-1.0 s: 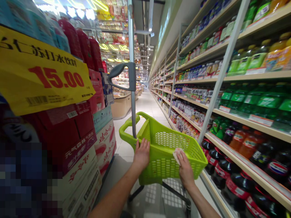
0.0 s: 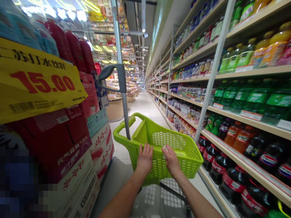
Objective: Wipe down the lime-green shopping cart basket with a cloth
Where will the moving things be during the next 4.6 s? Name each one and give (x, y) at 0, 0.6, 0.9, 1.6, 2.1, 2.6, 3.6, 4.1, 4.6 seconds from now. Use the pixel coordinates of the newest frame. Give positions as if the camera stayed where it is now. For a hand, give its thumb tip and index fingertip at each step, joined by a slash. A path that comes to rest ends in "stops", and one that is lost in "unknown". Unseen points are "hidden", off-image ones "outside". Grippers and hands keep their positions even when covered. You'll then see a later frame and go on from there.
lime-green shopping cart: (157, 150) (158, 151) (158, 151) (158, 151) (159, 153) (159, 151) (160, 153) (164, 154) (165, 162)
small white cloth: (165, 150) (180, 156) (200, 159) (190, 157) (174, 153) (168, 153) (163, 153) (161, 150) (164, 153)
left hand: (151, 158)/(152, 146) (151, 159)/(152, 147) (151, 160)/(153, 148) (152, 161)/(153, 148) (152, 161)/(153, 148) (154, 160)/(155, 148) (147, 156)/(149, 145) (137, 151)/(140, 138) (136, 159)/(139, 149)
right hand: (168, 158)/(162, 148) (184, 164)/(177, 154) (203, 167)/(196, 157) (196, 164)/(192, 153) (180, 163)/(173, 153) (173, 162)/(167, 151) (168, 160)/(162, 150) (165, 157)/(160, 148) (167, 159)/(159, 149)

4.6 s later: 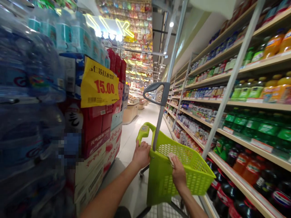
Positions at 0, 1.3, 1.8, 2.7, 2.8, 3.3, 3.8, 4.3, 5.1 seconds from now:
lime-green shopping cart: (173, 163) (172, 175) (174, 174) (174, 176) (173, 173) (174, 174) stops
small white cloth: (171, 159) (151, 189) (151, 187) (154, 187) (154, 165) (155, 161) (158, 162) (156, 170) (159, 123)
left hand: (148, 155)/(151, 148) (148, 169)/(153, 155) (145, 169)/(153, 155) (144, 170)/(152, 156) (144, 170)/(152, 156) (144, 170)/(152, 156) (144, 171)/(153, 156) (144, 170)/(153, 157) (137, 166)/(145, 150)
right hand: (173, 165)/(168, 154) (159, 193)/(150, 186) (157, 190)/(148, 182) (159, 190)/(151, 181) (160, 179)/(153, 169) (161, 177)/(153, 166) (163, 179)/(156, 167) (161, 183)/(153, 172) (164, 131)/(155, 125)

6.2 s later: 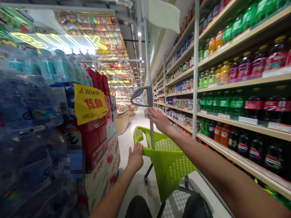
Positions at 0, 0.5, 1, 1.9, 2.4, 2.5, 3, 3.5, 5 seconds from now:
small white cloth: (147, 113) (147, 118) (148, 123) (148, 119) (149, 121) (149, 126) (149, 129) (149, 132) (163, 153)
right hand: (153, 120)/(146, 117) (152, 125)/(146, 122) (154, 131)/(147, 127) (154, 126)/(148, 123) (155, 128)/(148, 125) (155, 134)/(149, 130) (156, 136)/(148, 133) (155, 138)/(147, 135) (168, 162)/(161, 152)

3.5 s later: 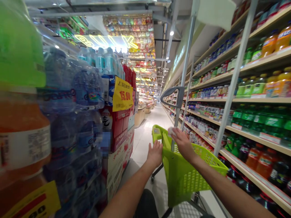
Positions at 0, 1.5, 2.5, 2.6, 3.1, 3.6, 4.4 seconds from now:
lime-green shopping cart: (186, 163) (187, 160) (169, 152) (167, 152) (165, 154) (168, 152) (170, 151)
small white cloth: (171, 131) (181, 156) (185, 153) (185, 153) (178, 151) (180, 144) (179, 146)
left hand: (159, 155)/(162, 143) (167, 153)/(164, 150) (179, 157)/(171, 149) (182, 158)/(173, 151) (175, 155)/(171, 141) (171, 154)/(170, 141) (178, 151)/(180, 141)
right hand: (177, 139)/(169, 134) (185, 167)/(179, 155) (190, 159)/(185, 154) (190, 158)/(185, 154) (183, 156)/(177, 151) (185, 152)/(179, 144) (184, 141)/(183, 135)

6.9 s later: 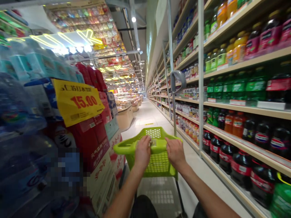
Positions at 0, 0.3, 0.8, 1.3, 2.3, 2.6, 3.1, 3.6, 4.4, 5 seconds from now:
small white cloth: (151, 141) (149, 140) (141, 139) (147, 140) (153, 141) (166, 142) (162, 141) (158, 141) (151, 141) (135, 143)
left hand: (148, 144)/(152, 137) (146, 144)/(150, 137) (139, 144)/(142, 137) (144, 145)/(148, 137) (149, 147)/(154, 140) (161, 146)/(166, 139) (157, 146)/(162, 138) (157, 146)/(162, 139) (147, 148)/(151, 140) (134, 147)/(137, 140)
right hand: (168, 144)/(165, 138) (171, 144)/(168, 133) (169, 145)/(168, 133) (172, 146)/(170, 133) (172, 146)/(170, 134) (171, 146)/(169, 134) (173, 146)/(171, 134) (174, 146)/(172, 134) stops

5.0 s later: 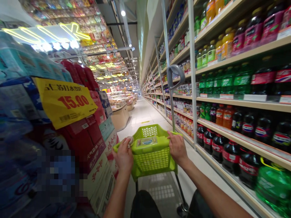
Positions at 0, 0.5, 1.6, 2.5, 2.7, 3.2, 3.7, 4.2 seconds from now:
small white cloth: (130, 141) (138, 140) (134, 141) (161, 138) (136, 139) (150, 142) (175, 133) (177, 131)
left hand: (130, 146)/(132, 138) (134, 147)/(138, 138) (131, 147)/(135, 139) (156, 146)/(163, 138) (134, 147)/(137, 138) (145, 132)/(147, 128) (143, 141)/(143, 139) (143, 142)/(143, 139)
right hand: (171, 142)/(167, 131) (173, 141)/(168, 132) (173, 141)/(168, 132) (174, 141)/(169, 131) (174, 141)/(169, 131) (150, 148)/(148, 135) (177, 137)/(172, 135) (181, 138)/(175, 131)

